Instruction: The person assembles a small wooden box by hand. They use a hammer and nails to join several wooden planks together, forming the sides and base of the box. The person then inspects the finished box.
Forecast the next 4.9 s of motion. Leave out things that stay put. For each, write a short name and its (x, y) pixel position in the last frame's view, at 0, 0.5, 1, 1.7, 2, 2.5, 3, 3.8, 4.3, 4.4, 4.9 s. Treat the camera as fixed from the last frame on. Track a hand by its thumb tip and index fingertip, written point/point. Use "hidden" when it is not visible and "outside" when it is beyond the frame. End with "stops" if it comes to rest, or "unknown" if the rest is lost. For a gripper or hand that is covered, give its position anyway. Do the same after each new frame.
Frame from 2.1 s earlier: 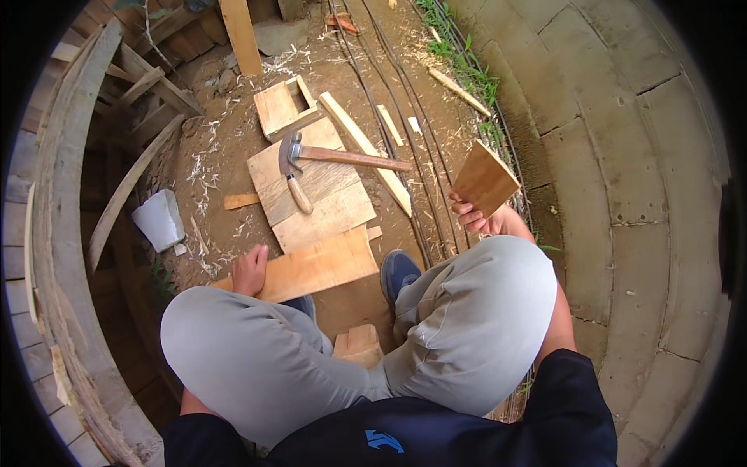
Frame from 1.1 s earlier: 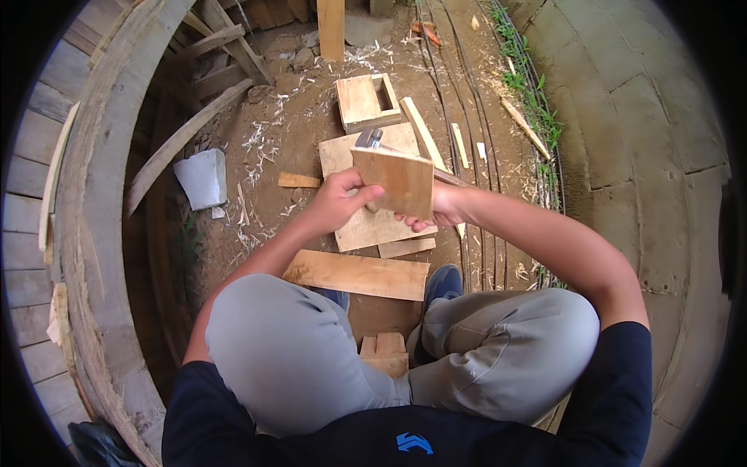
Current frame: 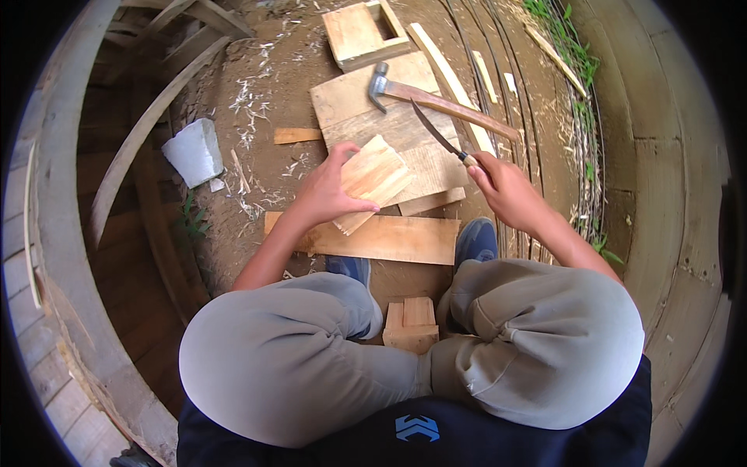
small rectangular wooden board: (368, 181) (398, 178) (399, 178) (388, 180) (388, 180) (401, 175) (396, 174) (394, 175) (382, 180) stops
curved knife with wooden handle: (460, 155) (459, 200) (460, 200) (452, 197) (442, 182) (466, 194) (464, 201) (454, 193) (452, 193) stops
left hand: (376, 203)/(355, 151) (391, 209)/(383, 156) (393, 208)/(385, 154) (441, 219)/(455, 183) (466, 227)/(480, 192) (406, 202)/(392, 153) (407, 200)/(392, 152) (408, 200)/(391, 151) (458, 214)/(460, 177) (457, 212)/(454, 179) (452, 215)/(445, 179)
right hand: (474, 170)/(480, 171) (474, 221)/(471, 201) (475, 219)/(473, 208) (466, 218)/(470, 218) (469, 217)/(472, 214) (481, 206)/(480, 195) (486, 211)/(484, 211) (472, 210)/(471, 207) (474, 222)/(477, 215) (472, 221)/(473, 213) (460, 218)/(466, 203)

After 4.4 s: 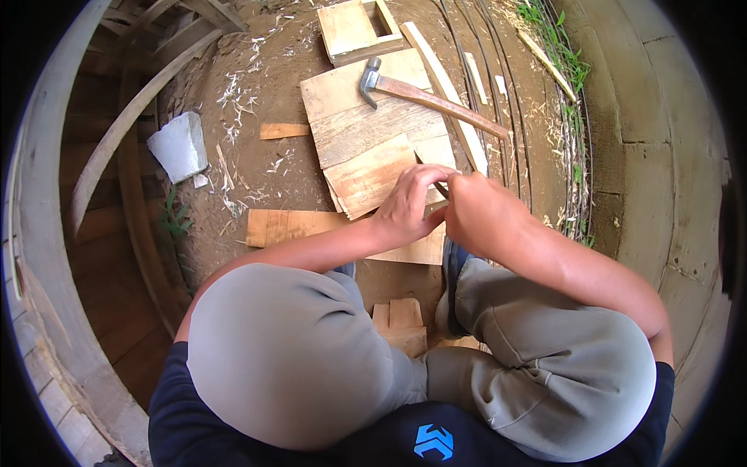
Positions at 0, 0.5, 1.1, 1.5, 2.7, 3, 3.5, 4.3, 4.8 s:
small rectangular wooden board: (371, 175) (371, 175) (388, 166) (405, 159) (377, 148) (393, 162) (397, 166) (396, 161) (400, 161)
curved knife with wooden handle: (441, 189) (439, 186) (441, 191) (451, 185) (468, 173) (466, 174) (458, 180) (452, 182) (450, 188)
left hand: (448, 209)/(447, 174) (443, 211)/(437, 174) (387, 198)/(373, 140) (391, 188)/(396, 136) (369, 162)/(339, 116) (378, 173)/(352, 121) (387, 201)/(375, 140) (392, 202)/(360, 141) (455, 187)/(439, 208)
right hand: (464, 216)/(466, 209) (452, 213)/(458, 199) (455, 220)/(457, 206) (457, 214)/(463, 195) (481, 196)/(477, 192) (477, 198)/(473, 181) (468, 209)/(467, 181) (466, 210)/(463, 188) (457, 215)/(463, 195)

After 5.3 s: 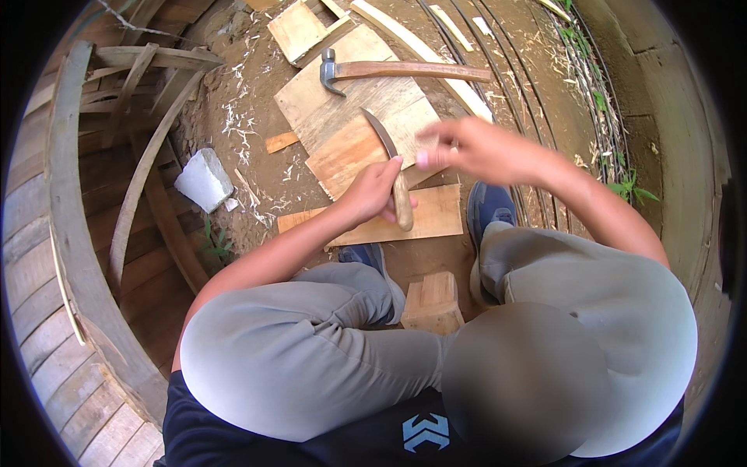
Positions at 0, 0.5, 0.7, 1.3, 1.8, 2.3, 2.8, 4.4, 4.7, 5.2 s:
small rectangular wooden board: (353, 155) (353, 159) (355, 159) (337, 119) (346, 99) (346, 99) (346, 99) (350, 68) stops
curved knife with wooden handle: (393, 156) (298, 188) (290, 188) (295, 177) (321, 154) (349, 163) (299, 143) (324, 132) (329, 127) (320, 132)
claw hammer with wooden handle: (397, 69) (397, 69) (397, 69) (397, 69) (401, 34) (412, 48) (385, 56) (407, 28) (405, 33) (407, 34)
left hand: (399, 155)/(407, 181) (309, 191)/(311, 197) (311, 193)/(305, 193) (304, 176)/(311, 180) (330, 157)/(330, 162) (353, 167)/(348, 176) (333, 138)/(319, 149) (330, 139)/(321, 132) (334, 131)/(326, 125) (326, 135)/(315, 130)
right hand: (420, 159)/(428, 144) (378, 147)/(359, 122) (387, 171)/(355, 137) (353, 141)/(356, 104) (408, 63)/(391, 34) (438, 65)/(453, 63) (387, 99)/(404, 79) (380, 72)/(413, 61) (378, 66)/(403, 53) (379, 66)/(390, 30)

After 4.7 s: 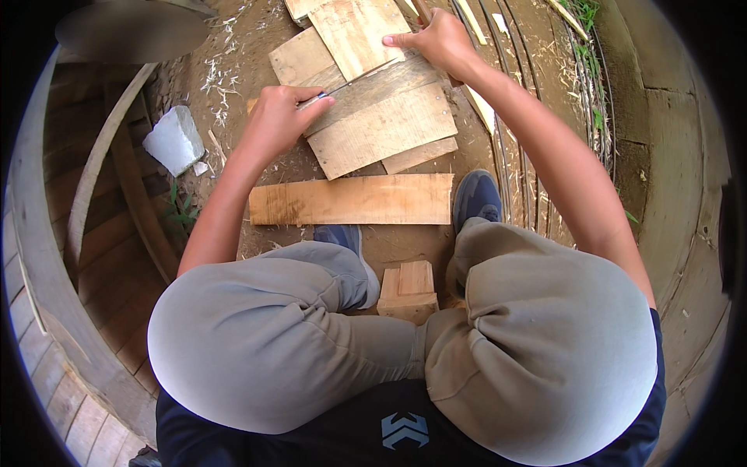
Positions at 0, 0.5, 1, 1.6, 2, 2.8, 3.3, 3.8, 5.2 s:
claw hammer with wooden handle: (421, 12) (424, 13) (422, 14) hidden hidden (429, 83) (441, 83) (437, 92) (429, 71)
left hand: (329, 101)/(318, 93) (318, 104)/(306, 97) (318, 100)/(307, 96) (315, 101)/(302, 99) (317, 100)/(302, 96) (318, 100)/(306, 103) (312, 98)/(295, 104) (310, 94)/(294, 101) (305, 99)/(299, 89)
right hand: (388, 39)/(416, 31) (389, 39)/(408, 5) (388, 40)/(414, 14) (386, 39)/outside (384, 40)/(410, 28) (453, 126)/(468, 123) (455, 130)/(467, 129) (455, 134)/(468, 134) (449, 102)/(466, 103)

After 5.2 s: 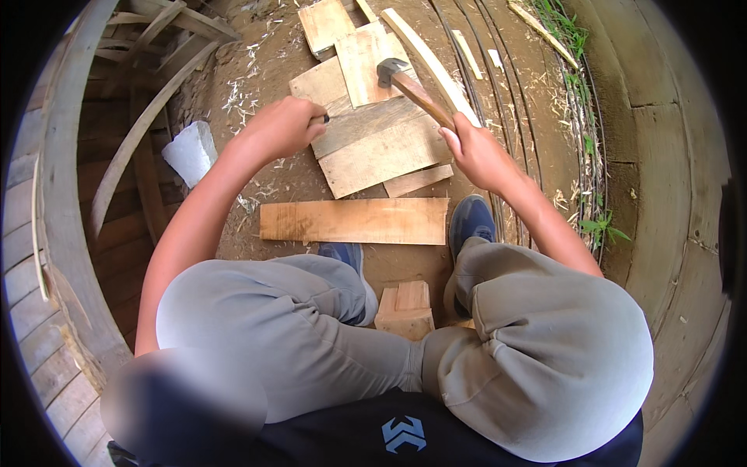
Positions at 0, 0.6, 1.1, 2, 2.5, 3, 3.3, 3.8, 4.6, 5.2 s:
curved knife with wooden handle: (327, 118) (327, 117) (328, 113) (334, 116) (334, 116) (336, 113) (335, 115) (337, 112) (337, 112) (311, 130)
claw hammer with wooden handle: (427, 104) (439, 100) (437, 93) (436, 94) (434, 96) (436, 121) (433, 130) (447, 124) (431, 128) (430, 84)
left hand: (320, 124)/(315, 116) (323, 128)/(321, 116) (326, 122)/(321, 110) (331, 123)/(325, 116) (330, 122)/(321, 121) (332, 119)/(320, 122) (332, 120)/(321, 122) (332, 119)/(322, 120) (331, 118)/(323, 118) (304, 139)/(303, 128)
right hand: (444, 131)/(459, 132) (455, 128)/(464, 137) (455, 119)/(467, 126) (455, 119)/(466, 124) (454, 123)/(466, 131) (450, 158)/(461, 155) (449, 164)/(458, 157) (452, 157)/(461, 155) (446, 158)/(456, 158) (451, 113)/(463, 116)

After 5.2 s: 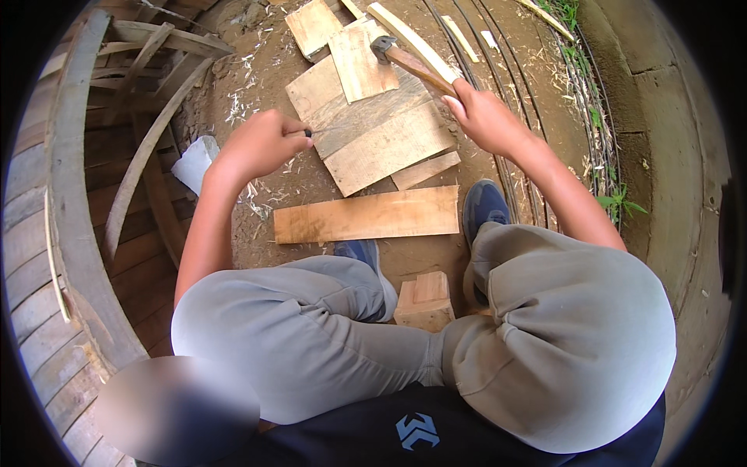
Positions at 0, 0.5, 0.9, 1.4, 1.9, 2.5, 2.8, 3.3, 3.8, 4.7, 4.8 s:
curved knife with wooden handle: (309, 133) (329, 114) (285, 100) (294, 138) (297, 120) (296, 122) (295, 118) (297, 116) (299, 112) (257, 129) (259, 133)
claw hammer with wooden handle: (423, 72) (452, 71) (446, 78) (416, 88) (411, 81) (411, 81) (412, 81) (401, 98) (398, 105) (416, 44) (408, 28)
left hand: (303, 143)/(302, 133) (325, 121)/(323, 111) (289, 106)/(288, 114) (297, 142)/(289, 143) (296, 126)/(291, 120) (294, 129)/(288, 123) (294, 126)/(288, 121) (297, 122)/(288, 115) (294, 120)/(286, 115) (264, 134)/(260, 144) (270, 134)/(267, 142)
right hand: (447, 99)/(461, 100) (466, 104)/(472, 107) (463, 113)/(473, 117) (438, 113)/(454, 116) (437, 107)/(455, 108) (437, 106)/(452, 106) (437, 106)/(452, 105) (427, 128)/(442, 128) (414, 141)/(429, 141) (411, 88)/(440, 86) (394, 77)/(431, 71)

